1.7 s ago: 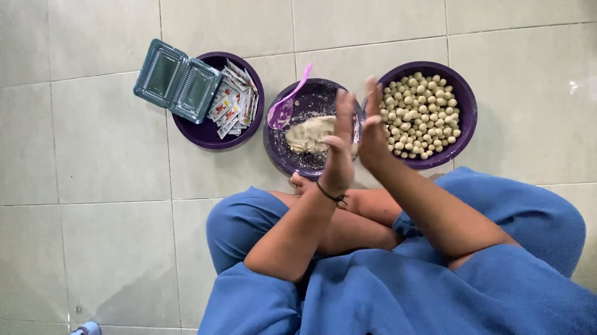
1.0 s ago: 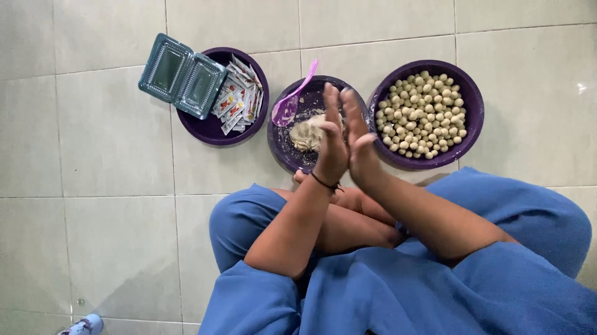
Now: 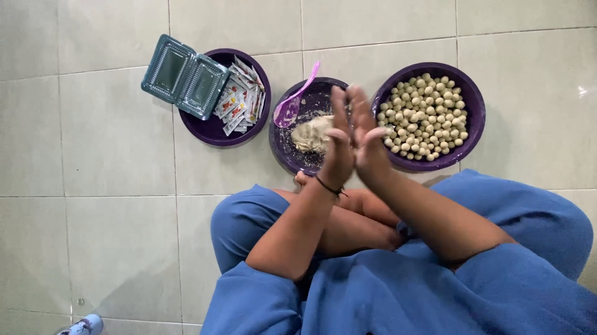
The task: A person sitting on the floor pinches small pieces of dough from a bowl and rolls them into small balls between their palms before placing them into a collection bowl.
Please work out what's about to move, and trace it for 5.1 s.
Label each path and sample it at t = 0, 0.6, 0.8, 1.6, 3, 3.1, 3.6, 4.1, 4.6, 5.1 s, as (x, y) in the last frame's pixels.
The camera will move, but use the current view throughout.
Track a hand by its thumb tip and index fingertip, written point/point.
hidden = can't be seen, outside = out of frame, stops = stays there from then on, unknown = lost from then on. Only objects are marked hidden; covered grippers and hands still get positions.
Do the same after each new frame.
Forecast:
left hand: (327, 138)/(338, 90) (343, 149)/(360, 100) (324, 141)/(345, 90) (342, 142)/(356, 97) (322, 131)/(332, 88) (340, 138)/(354, 95) (341, 137)/(353, 93) (332, 135)/(344, 93) (331, 140)/(348, 96) (336, 139)/(350, 95)
right hand: (377, 131)/(363, 94) (407, 111)/(390, 73) (374, 124)/(368, 91) (397, 111)/(379, 80) (371, 121)/(362, 89) (391, 112)/(377, 77) (393, 109)/(373, 78) (382, 121)/(363, 86) (372, 114)/(362, 79) (387, 112)/(372, 82)

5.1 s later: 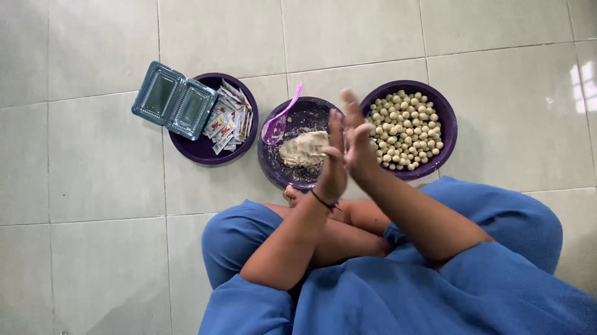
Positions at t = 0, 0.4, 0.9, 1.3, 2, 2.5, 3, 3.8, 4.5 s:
small round dough ball: hidden hidden hidden (331, 152) (337, 156) (342, 159) (340, 164) (336, 171) hidden
left hand: (321, 149)/(332, 109) (308, 140)/(312, 104) (309, 140)/(311, 103) (314, 143)/(320, 105) (326, 150)/(334, 110) (316, 150)/(328, 112) (324, 156)/(340, 107) (302, 148)/(320, 104) (313, 142)/(325, 107)
right hand: (366, 123)/(351, 96) (355, 135)/(340, 106) (346, 138)/(330, 113) (341, 137)/(339, 113) (364, 123)/(351, 93) (353, 132)/(340, 100) (337, 137)/(340, 107) (346, 137)/(340, 116) (354, 133)/(344, 107)

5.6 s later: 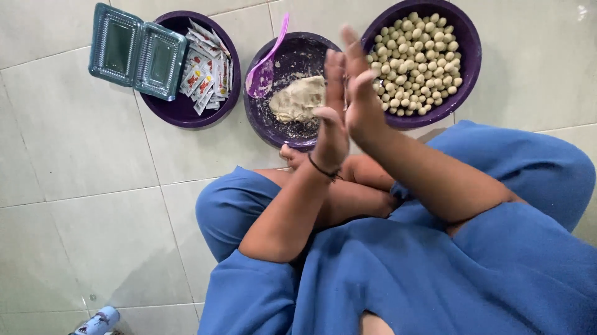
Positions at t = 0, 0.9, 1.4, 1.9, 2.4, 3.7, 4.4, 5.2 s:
small round dough ball: hidden (329, 134) (330, 137) hidden hidden (319, 99) (317, 97) (336, 76)
left hand: (314, 114)/(331, 55) (304, 97)/(296, 49) (309, 103)/(297, 48) (288, 104)/(306, 49) (291, 100)/(310, 47) (251, 83)/(322, 36) (246, 90)/(311, 33) (291, 71)/(339, 63)
right hand: (372, 72)/(351, 31) (341, 89)/(327, 57) (350, 90)/(333, 48) (339, 92)/(332, 53) (341, 86)/(334, 47) (313, 115)/(324, 80) (313, 109)/(320, 83) (367, 49)/(340, 50)

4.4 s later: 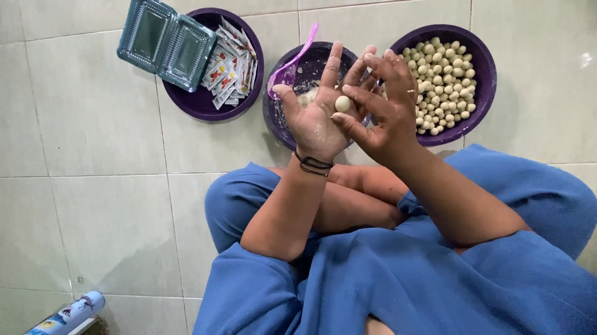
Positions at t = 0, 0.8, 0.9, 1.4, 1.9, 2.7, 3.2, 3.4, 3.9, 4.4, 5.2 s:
small round dough ball: (342, 103) (358, 87) (373, 89) (403, 101) hidden hidden hidden hidden hidden hidden hidden
small piece of dough: hidden hidden hidden hidden hidden hidden hidden hidden hidden (347, 85) (372, 89)
left hand: (278, 87)/(342, 43) (316, 77)/(362, 75) (327, 80)/(365, 82) (376, 82)/(390, 89) (371, 80)/(378, 89) (326, 95)/(330, 83) (327, 91)/(337, 88) (327, 90)/(335, 89) (331, 89)/(338, 86) (332, 95)/(342, 81) (372, 100)/(371, 83)
right hand: (337, 114)/(347, 90) (392, 65)/(364, 63) (392, 69)/(362, 75) (406, 85)/(403, 92) (419, 84)/(414, 85) (346, 94)/(345, 79) (345, 90)/(339, 89) (344, 92)/(337, 84) (348, 95)/(338, 85) (342, 86)/(343, 82) (371, 92)/(376, 81)

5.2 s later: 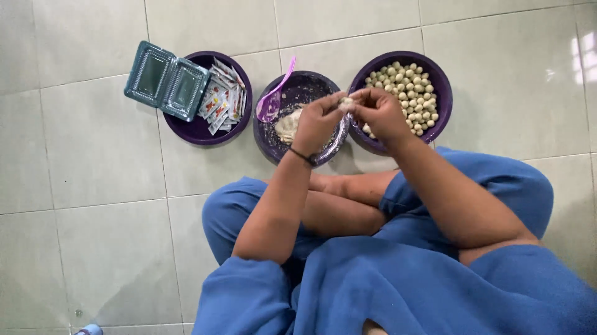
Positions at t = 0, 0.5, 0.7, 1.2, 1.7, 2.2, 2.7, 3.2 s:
small piece of dough: (346, 104) (348, 105) (346, 106) (344, 110) (350, 109) (341, 111) (323, 116) hidden
left hand: (345, 112)/(344, 99) (342, 112)/(344, 99) (339, 109)/(343, 99) (338, 114)/(339, 100) (345, 114)/(348, 97) (339, 112)/(346, 98) (283, 88)/(339, 71) (293, 99)/(339, 73)
right hand: (346, 107)/(349, 98) (350, 106)/(352, 98) (352, 102)/(352, 98) (345, 112)/(348, 108) (348, 110)/(348, 102) (344, 114)/(346, 104) (337, 117)/(331, 105) (350, 96)/(345, 62)

